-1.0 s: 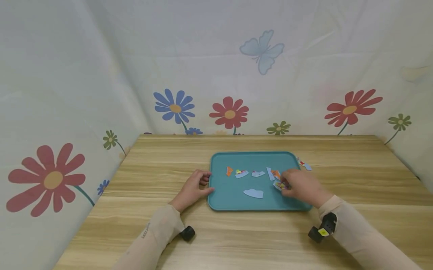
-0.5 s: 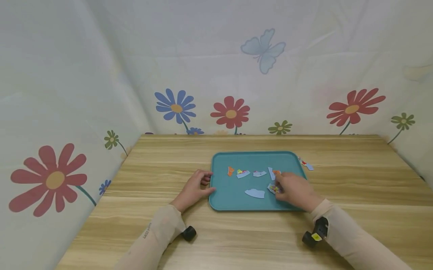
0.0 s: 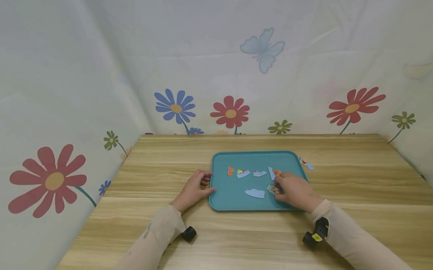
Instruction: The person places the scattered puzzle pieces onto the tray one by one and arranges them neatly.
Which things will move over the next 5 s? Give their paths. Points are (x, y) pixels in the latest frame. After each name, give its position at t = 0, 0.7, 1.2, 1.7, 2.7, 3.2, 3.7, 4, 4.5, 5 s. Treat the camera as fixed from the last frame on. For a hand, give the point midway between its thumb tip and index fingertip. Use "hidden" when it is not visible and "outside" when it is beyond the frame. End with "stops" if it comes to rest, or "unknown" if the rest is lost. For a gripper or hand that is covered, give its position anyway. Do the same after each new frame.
right hand: (271, 189) (278, 176) (288, 168) (296, 161) (295, 160) (294, 159) (296, 161) (298, 160) (301, 160) (297, 165)

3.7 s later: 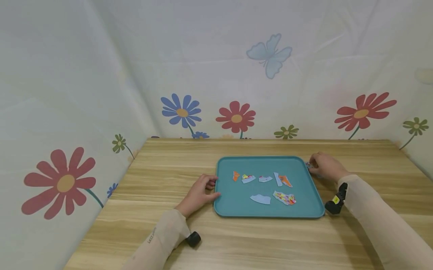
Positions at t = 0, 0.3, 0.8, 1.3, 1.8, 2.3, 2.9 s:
small blue and red puzzle piece: (310, 165) (312, 164) (315, 163) (310, 169) (303, 177) (299, 186) hidden
right hand: (303, 166) (305, 166) (308, 165) (304, 171) (296, 179) (293, 187) unknown

